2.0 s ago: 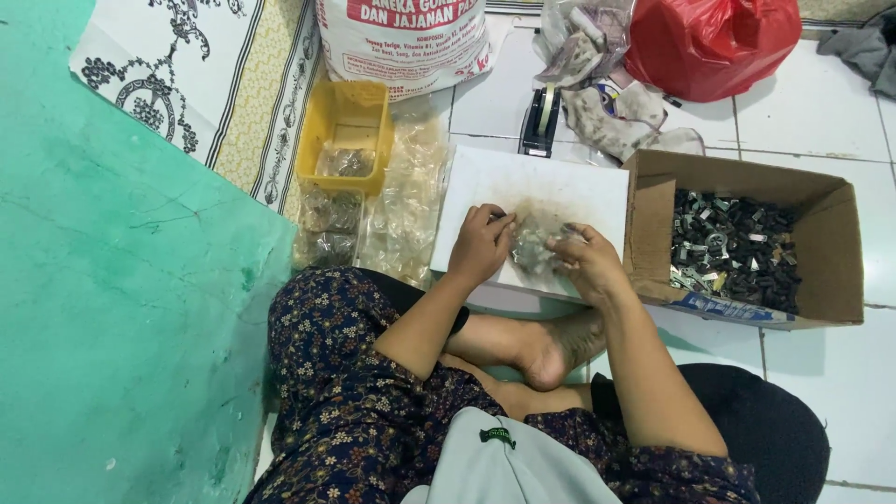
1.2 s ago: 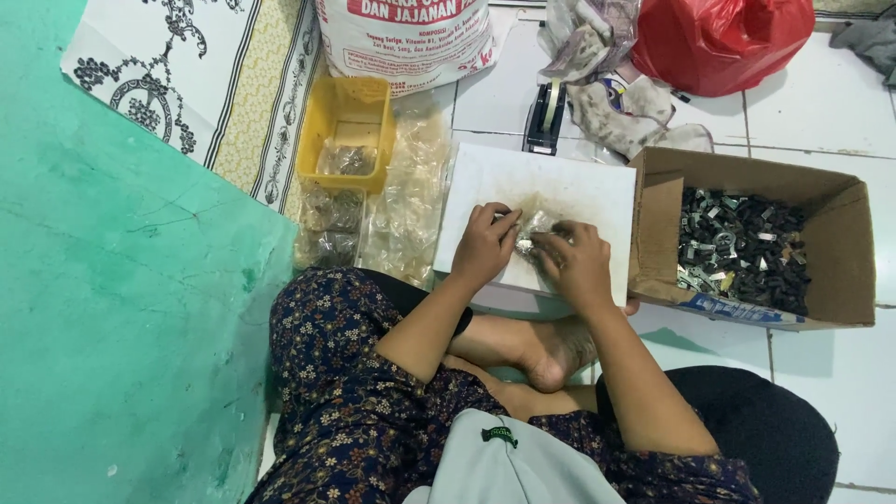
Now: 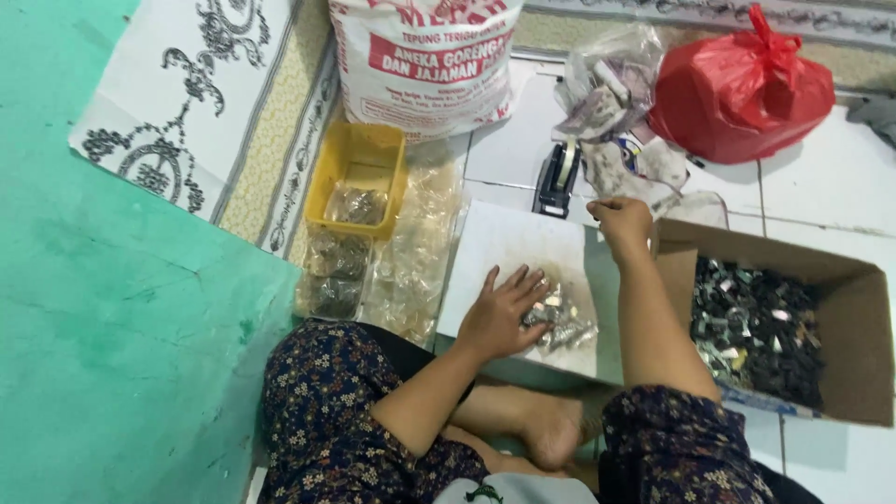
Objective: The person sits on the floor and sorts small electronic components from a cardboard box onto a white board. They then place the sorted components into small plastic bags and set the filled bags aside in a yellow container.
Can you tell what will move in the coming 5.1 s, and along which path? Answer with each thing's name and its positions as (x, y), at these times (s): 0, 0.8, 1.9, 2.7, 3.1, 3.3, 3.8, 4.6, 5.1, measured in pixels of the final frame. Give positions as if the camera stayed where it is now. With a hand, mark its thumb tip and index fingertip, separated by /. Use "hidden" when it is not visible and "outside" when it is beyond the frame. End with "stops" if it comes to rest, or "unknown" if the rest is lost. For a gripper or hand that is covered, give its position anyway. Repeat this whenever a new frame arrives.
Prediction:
left hand: (546, 328)/(551, 285) (543, 325)/(545, 285) (541, 331)/(541, 278) (544, 336)/(538, 273) (544, 334)/(536, 291) (549, 331)/(533, 297) (537, 303)/(524, 278) (514, 299)/(528, 287) (544, 297)/(526, 275)
right hand: (592, 206)/(596, 206) (564, 199)/(580, 202) (600, 199)/(616, 205) (540, 301)/(545, 299) (541, 298)/(552, 299) (543, 301)/(565, 306) (551, 343)/(588, 298) (612, 328)/(604, 316) (592, 316)/(613, 295)

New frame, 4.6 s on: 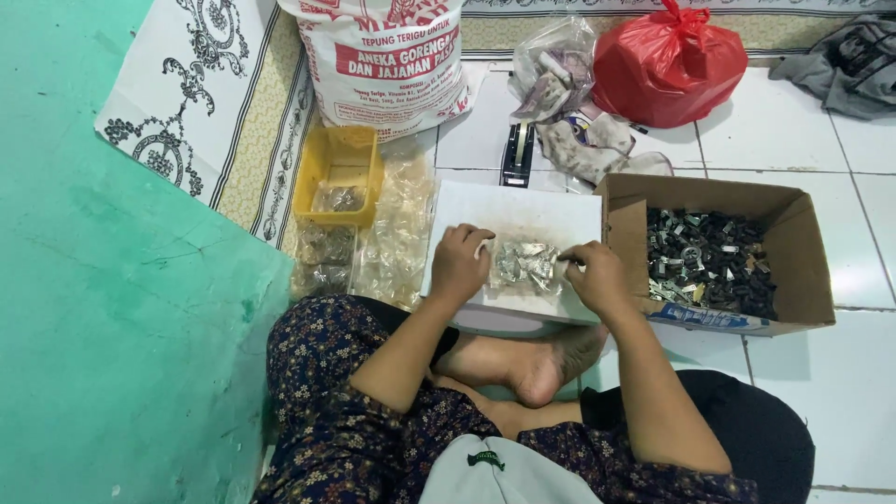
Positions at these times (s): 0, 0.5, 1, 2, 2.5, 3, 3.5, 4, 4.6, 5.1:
clear plastic bag of small metal components: (526, 265) (528, 257) (526, 265) (510, 262) (391, 190) (337, 173) (344, 192) (331, 192) stops
left hand: (481, 252)/(492, 239) (509, 250)/(493, 237) (503, 240)/(488, 219) (487, 254)/(478, 252) (359, 182)/(347, 184) (312, 171)/(306, 167) (335, 204)/(341, 213) (383, 177)/(380, 163) (654, 239)/(659, 229) (656, 259)/(658, 256)
right hand: (571, 268)/(563, 259) (553, 260)/(571, 241) (551, 251)/(565, 233) (524, 256)/(540, 246) (406, 183)/(416, 169) (357, 178)/(358, 164) (355, 207)/(360, 211) (412, 187)/(409, 177) (702, 263)/(707, 255) (698, 288)/(694, 282)

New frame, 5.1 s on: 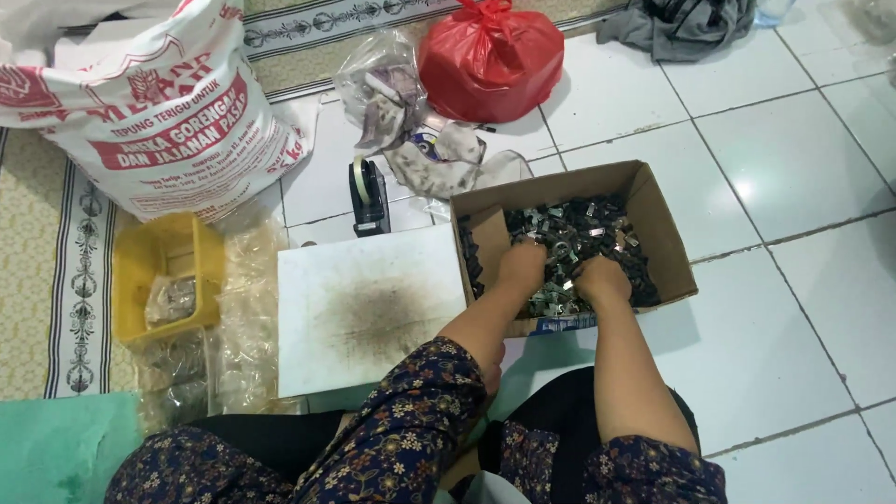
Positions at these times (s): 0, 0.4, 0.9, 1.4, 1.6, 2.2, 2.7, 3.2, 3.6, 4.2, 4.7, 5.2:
left hand: (535, 265)/(538, 261) (539, 264)/(540, 264) (533, 258)/(543, 241) (545, 261)/(550, 245) (548, 259)/(549, 242) (543, 248)/(538, 235) stops
right hand: (580, 284)/(577, 277) (582, 281)/(578, 285) (576, 277)/(575, 267) (562, 254)/(563, 244) (555, 254)/(558, 244) (559, 279)/(553, 262) (578, 268)/(570, 265) (557, 267)/(555, 259) (569, 272)/(570, 272) (561, 284)/(556, 281) (564, 265)/(565, 258) (574, 258)/(566, 244)

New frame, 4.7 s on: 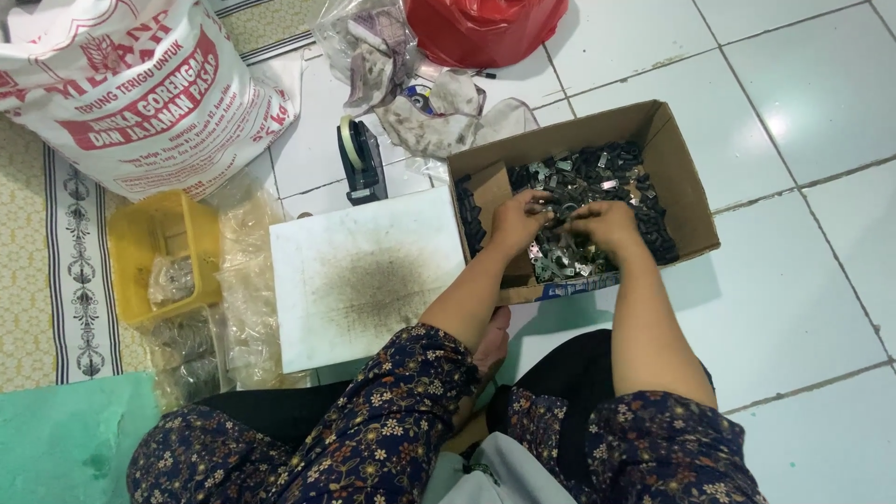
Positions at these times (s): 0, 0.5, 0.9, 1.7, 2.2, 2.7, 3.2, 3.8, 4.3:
bunch of small silver components: (545, 207) (546, 208) (531, 196) (538, 205) (546, 202) (523, 204) (530, 221) (519, 227) (411, 284)
left hand: (549, 216)/(547, 197) (549, 212)/(549, 197) (532, 196)/(531, 184) (535, 201)/(532, 188) (544, 200)/(539, 188) (527, 206)/(519, 197) (534, 228)/(528, 215) (518, 237)/(509, 221) (395, 300)/(388, 289)
right hand: (572, 226)/(573, 218) (584, 218)/(574, 203) (556, 226)/(551, 213) (553, 219)/(557, 212) (549, 213)/(557, 203) (556, 235)/(561, 228) (553, 228)/(553, 223) (526, 233)/(528, 221) (401, 295)/(401, 278)

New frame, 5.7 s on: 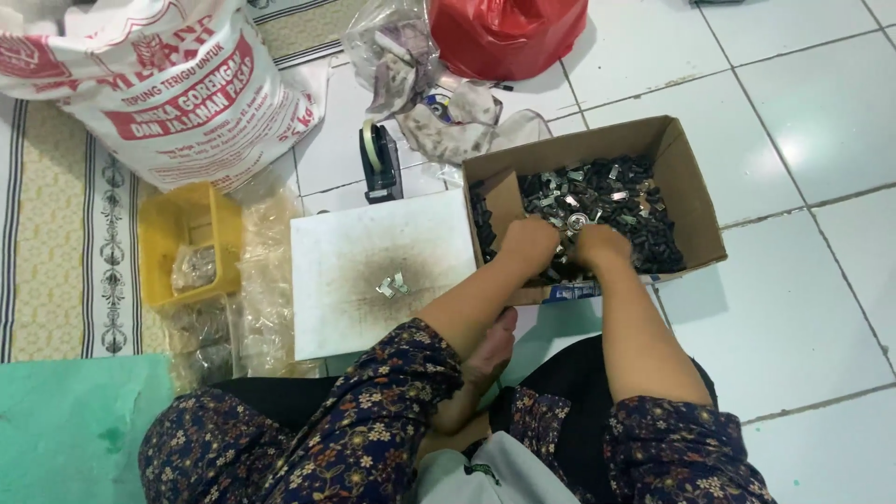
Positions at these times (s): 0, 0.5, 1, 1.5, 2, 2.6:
left hand: (545, 243)/(540, 249) (555, 250)/(551, 255) (550, 246)/(551, 238) (552, 249)/(550, 245) (553, 249)/(559, 229) (554, 243)/(558, 238)
right hand: (584, 250)/(586, 252) (649, 228)/(650, 228) (593, 244)/(587, 239) (636, 233)/(637, 226) (594, 247)/(589, 236) (589, 245)/(591, 239)

